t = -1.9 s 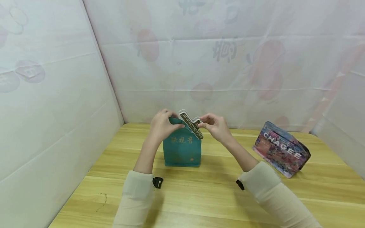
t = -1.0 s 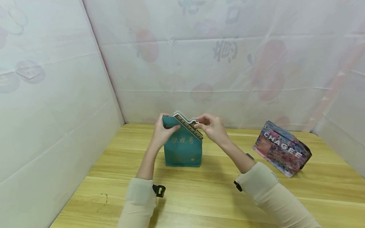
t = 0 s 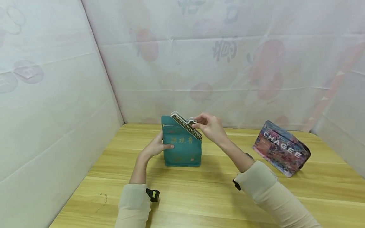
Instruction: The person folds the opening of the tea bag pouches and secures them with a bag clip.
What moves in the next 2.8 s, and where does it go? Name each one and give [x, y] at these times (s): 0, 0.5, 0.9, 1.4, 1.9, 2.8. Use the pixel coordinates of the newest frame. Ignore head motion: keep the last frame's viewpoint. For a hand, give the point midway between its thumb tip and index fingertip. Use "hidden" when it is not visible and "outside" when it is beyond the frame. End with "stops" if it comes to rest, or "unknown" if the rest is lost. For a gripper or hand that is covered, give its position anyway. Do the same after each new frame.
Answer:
right hand: [198, 124] [199, 123] [201, 142] [197, 142] [197, 141] unknown

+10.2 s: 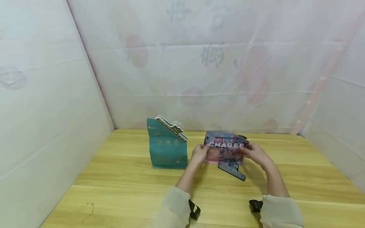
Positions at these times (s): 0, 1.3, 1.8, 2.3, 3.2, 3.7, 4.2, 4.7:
left hand: [214, 147] [210, 151] [209, 146] [210, 141] [224, 140] [231, 140] [237, 140] [237, 141]
right hand: [247, 146] [250, 157] [250, 152] [257, 143] [250, 138] [247, 139] stops

